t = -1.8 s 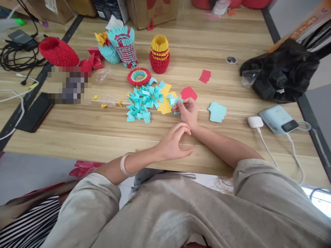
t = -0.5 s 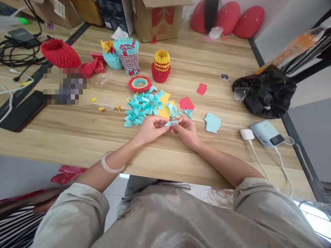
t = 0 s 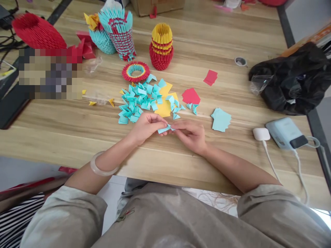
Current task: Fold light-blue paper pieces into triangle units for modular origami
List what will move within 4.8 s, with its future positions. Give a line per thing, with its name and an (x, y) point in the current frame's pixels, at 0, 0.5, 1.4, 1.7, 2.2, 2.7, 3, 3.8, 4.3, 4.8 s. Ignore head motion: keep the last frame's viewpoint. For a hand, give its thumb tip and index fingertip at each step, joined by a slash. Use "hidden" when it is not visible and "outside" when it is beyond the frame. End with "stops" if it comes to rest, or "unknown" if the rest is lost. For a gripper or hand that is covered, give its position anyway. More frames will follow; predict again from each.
light-blue folded paper piece: (165, 129) (164, 131) (170, 126) (171, 129) (169, 125) (169, 124) (171, 122) (172, 123) (170, 124) (172, 121)
left hand: (170, 126)/(168, 126) (170, 127)/(168, 127) (170, 125)/(168, 126) (168, 130)/(167, 133) (168, 123)/(171, 120) (168, 122)/(171, 119) (170, 126)/(173, 122) (171, 128)/(175, 123) (172, 127)/(165, 121) (165, 123)/(174, 124)
right hand: (173, 131)/(169, 131) (172, 132)/(167, 135) (172, 127)/(172, 129) (171, 129)/(174, 131) (175, 124)/(177, 116) (172, 129)/(169, 127) (173, 126)/(175, 125) (174, 123)/(178, 126) (173, 128)/(177, 124) (173, 124)/(172, 128)

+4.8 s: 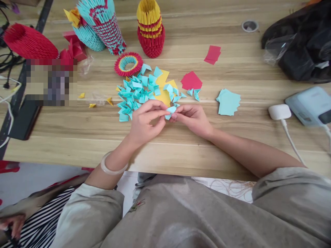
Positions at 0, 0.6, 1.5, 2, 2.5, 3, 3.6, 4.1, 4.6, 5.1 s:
light-blue folded paper piece: (171, 112) (172, 118) (172, 120) (172, 121) (167, 113) (169, 115) stops
left hand: (164, 115)/(173, 115) (169, 119)/(173, 119) (169, 120)/(173, 121) (170, 121)/(172, 121) (167, 116)/(170, 110) (170, 119)/(175, 114) stops
right hand: (172, 115)/(172, 119) (172, 116)/(175, 117) (171, 119)/(173, 118) (171, 118)/(175, 118) (170, 120)/(170, 118) (170, 122)/(173, 121) (172, 119)/(177, 117) (175, 125)/(170, 128) (173, 127)/(166, 129) (171, 121)/(172, 124)

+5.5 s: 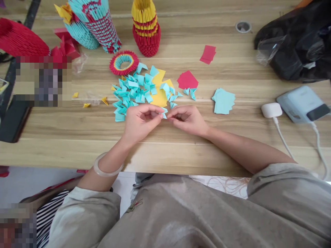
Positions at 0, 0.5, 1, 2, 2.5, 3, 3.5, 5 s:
light-blue folded paper piece: (164, 113) (169, 118) (167, 116) (168, 116) (169, 117) (171, 119) (170, 116) (170, 116)
left hand: (165, 116)/(165, 112) (167, 121)/(169, 119) (164, 116)/(169, 116) (168, 120)/(170, 109) (167, 118)/(168, 116) (165, 121)/(167, 123) (169, 122)/(168, 121) (169, 120)/(167, 118)
right hand: (168, 121)/(167, 120) (168, 119)/(173, 117) (170, 117)/(169, 114) (168, 120)/(166, 113) (168, 116)/(170, 114) stops

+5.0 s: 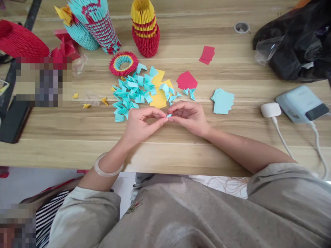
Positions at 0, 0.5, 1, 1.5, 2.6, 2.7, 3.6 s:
left hand: (168, 120)/(166, 118) (168, 120)/(165, 118) (169, 117)/(167, 111) (171, 121)/(168, 115) (165, 118)/(169, 119) (165, 118)/(169, 118) (162, 113)/(162, 113)
right hand: (169, 122)/(169, 114) (168, 119)/(167, 119) (170, 116)/(168, 116) (171, 118)/(170, 120) (169, 119)/(168, 120) (169, 119)/(169, 120) (171, 112)/(173, 115)

